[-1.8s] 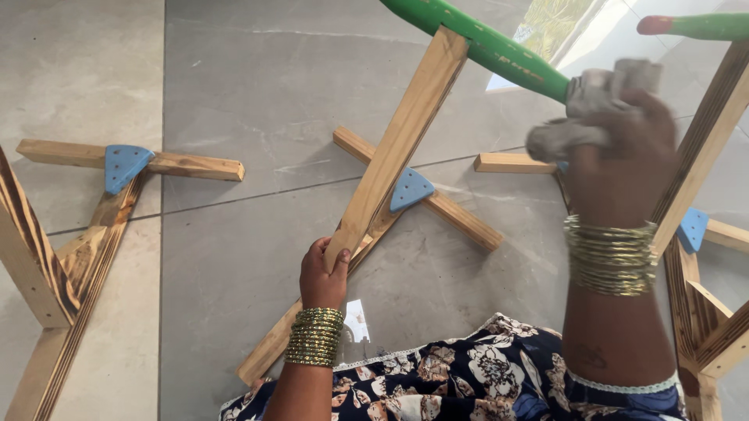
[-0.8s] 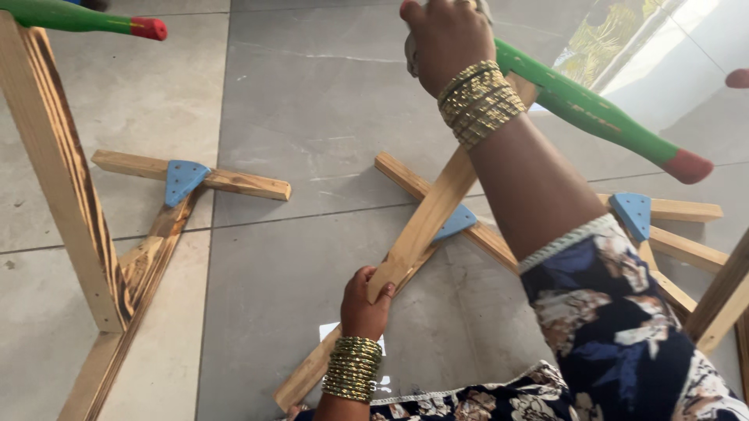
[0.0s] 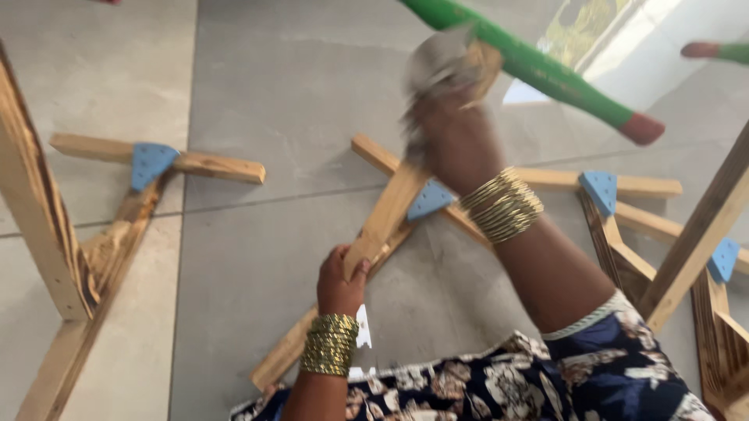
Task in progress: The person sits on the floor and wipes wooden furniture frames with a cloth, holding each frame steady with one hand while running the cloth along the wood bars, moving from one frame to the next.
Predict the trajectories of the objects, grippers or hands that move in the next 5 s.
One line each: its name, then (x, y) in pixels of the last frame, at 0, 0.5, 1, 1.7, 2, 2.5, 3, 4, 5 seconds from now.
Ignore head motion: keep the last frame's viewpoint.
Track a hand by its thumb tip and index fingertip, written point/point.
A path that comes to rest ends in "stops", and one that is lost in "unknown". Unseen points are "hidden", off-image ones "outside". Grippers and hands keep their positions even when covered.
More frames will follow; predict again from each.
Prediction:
crumpled grey-white cloth: (439, 70) (481, 130) (358, 269) (379, 254) (384, 253) (393, 250) (399, 255) (428, 212) (405, 243)
left hand: (367, 262)/(351, 249) (360, 266)/(346, 250) (334, 279)/(341, 251) (344, 277)/(344, 252) (345, 276)/(344, 252) (346, 276)/(344, 251) (346, 278)/(343, 254) (360, 286)/(344, 250) (351, 291)/(338, 253)
right hand: (427, 134)/(414, 106) (476, 145)/(504, 113) (351, 287)/(365, 256) (386, 258)/(372, 244) (390, 231)/(383, 215) (396, 256)/(388, 237) (410, 260)/(405, 240) (407, 233)/(405, 222) (380, 262)/(372, 248)

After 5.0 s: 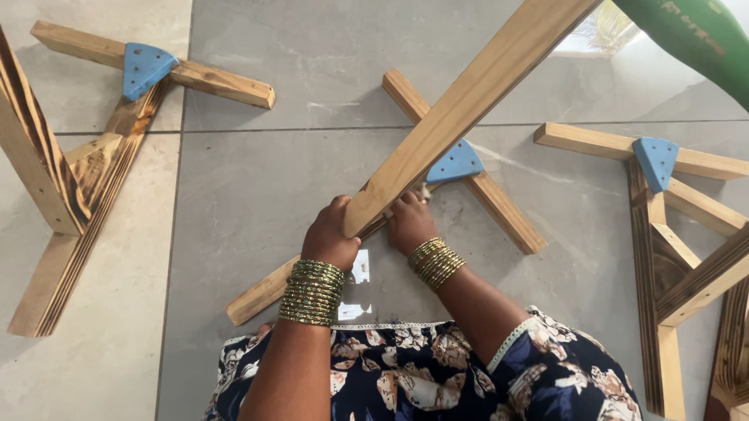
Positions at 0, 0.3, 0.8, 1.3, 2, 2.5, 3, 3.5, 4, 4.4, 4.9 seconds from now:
crumpled grey-white cloth: (421, 194) (373, 226) (422, 187) (378, 227) (382, 231) (395, 218) (408, 207) (375, 238) hidden hidden hidden
right hand: (392, 211)/(385, 195) (388, 227)/(368, 209) (401, 211)/(395, 196) (382, 236)/(371, 215) (349, 261)/(354, 242) (369, 256)/(364, 242) (406, 223)/(411, 203) (381, 252)/(370, 235) (369, 265)/(356, 247) (357, 272)/(346, 256) (336, 267)/(338, 245)

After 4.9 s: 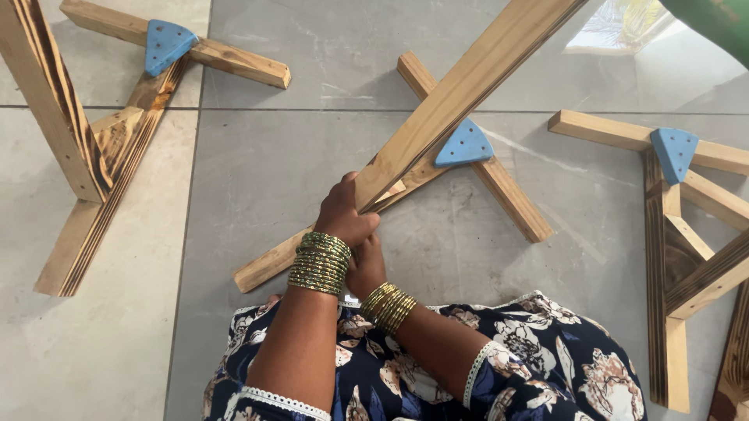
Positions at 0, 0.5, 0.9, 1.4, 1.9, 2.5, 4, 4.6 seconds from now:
crumpled grey-white cloth: hidden (396, 203) (415, 194) (438, 183) (405, 206) (365, 235) (299, 250) hidden
left hand: (372, 216)/(357, 173) (375, 213)/(358, 169) (374, 215)/(358, 170) (373, 217)/(355, 171) (366, 214)/(362, 171) (357, 211)/(360, 162) (438, 219)/(400, 156) (435, 217)/(401, 154)
right hand: (343, 248)/(346, 226) (389, 223)/(399, 201) (367, 254)/(357, 243) (447, 199)/(447, 167) (366, 259)/(352, 243) (372, 255)/(360, 237) (263, 292)/(240, 274) (337, 240)/(331, 230)

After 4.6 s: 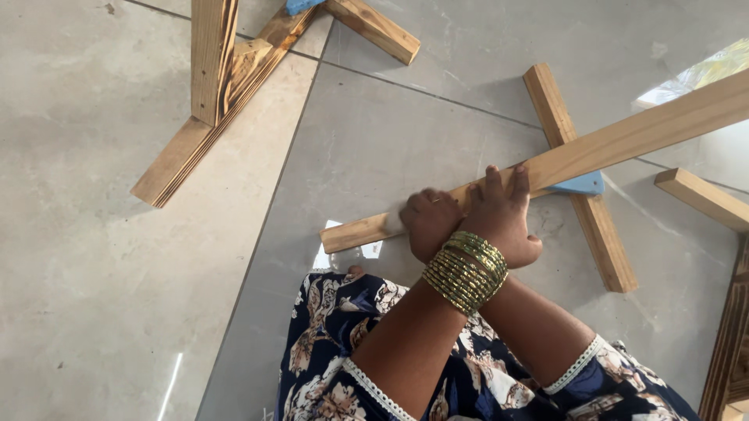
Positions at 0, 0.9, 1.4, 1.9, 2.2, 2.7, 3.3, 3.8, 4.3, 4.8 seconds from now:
crumpled grey-white cloth: hidden hidden outside (495, 190) (609, 68) hidden hidden hidden outside (481, 187)
left hand: (530, 239)/(515, 166) (501, 194)/(495, 149) (489, 203)/(483, 163) (435, 161)/(421, 138) (472, 169)/(463, 157) (461, 161)/(451, 144) (539, 224)/(519, 165) (513, 184)/(507, 149) (502, 198)/(487, 163) (460, 167)/(452, 160)
right hand: (415, 230)/(409, 219) (434, 227)/(417, 212) outside (431, 204)/(443, 194) (610, 80)/(616, 79) (497, 160)/(516, 163) (347, 229)/(353, 228) (413, 232)/(406, 220) (725, 68)/outside (430, 195)/(441, 184)

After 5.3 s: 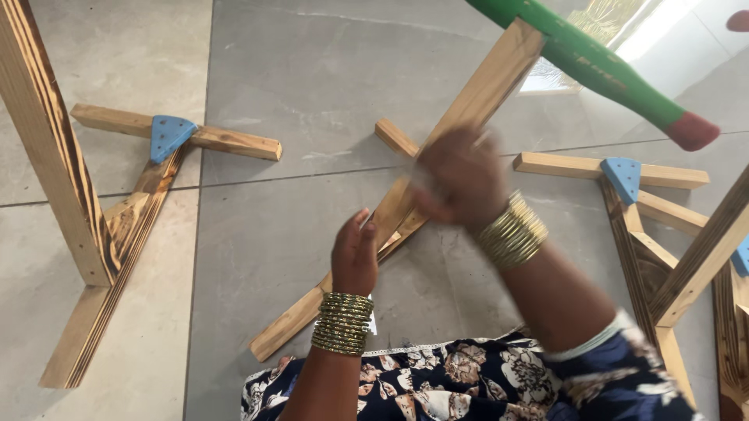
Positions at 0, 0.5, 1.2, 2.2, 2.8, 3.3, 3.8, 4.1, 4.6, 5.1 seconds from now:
crumpled grey-white cloth: (426, 178) (393, 171) (409, 183) (358, 279) hidden hidden (416, 207) (397, 229) (430, 239) (417, 233)
left hand: (370, 226)/(365, 211) (366, 227)/(361, 213) (337, 221)/(357, 224) (349, 224)/(358, 225) (376, 245)/(354, 222) (370, 252)/(350, 222) stops
right hand: (416, 186)/(425, 164) (387, 193)/(389, 173) (395, 201)/(400, 177) (331, 320)/(340, 285) (361, 299)/(358, 281) (378, 270)/(366, 252) (414, 230)/(405, 207) (404, 250)/(389, 230) (401, 250)/(388, 238) (391, 256)/(378, 233)

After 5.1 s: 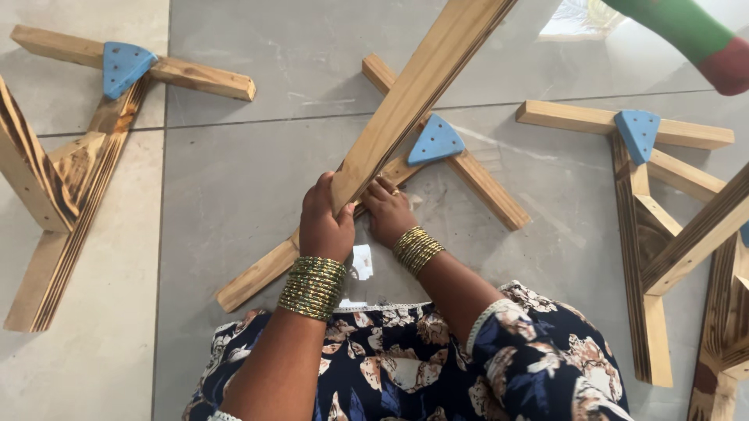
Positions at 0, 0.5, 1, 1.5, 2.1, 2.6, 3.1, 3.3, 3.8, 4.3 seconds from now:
crumpled grey-white cloth: (403, 186) (389, 179) (419, 216) (363, 214) hidden hidden (303, 231) (301, 240) (297, 264) hidden
left hand: (349, 206)/(328, 172) (351, 206)/(331, 171) (355, 206)/(334, 169) (353, 209)/(339, 169) (359, 201)/(341, 161) (359, 200)/(339, 159) (386, 200)/(349, 165) (389, 199)/(349, 167) (390, 199)/(348, 166) (366, 194)/(343, 168)
right hand: (374, 209)/(361, 185) (382, 212)/(367, 185) (380, 211)/(379, 180) (367, 204)/(357, 183) (354, 250)/(341, 237) (310, 278)/(309, 262) (300, 259)/(289, 237) (249, 313)/(224, 288) (317, 268)/(312, 263) (269, 295)/(262, 293)

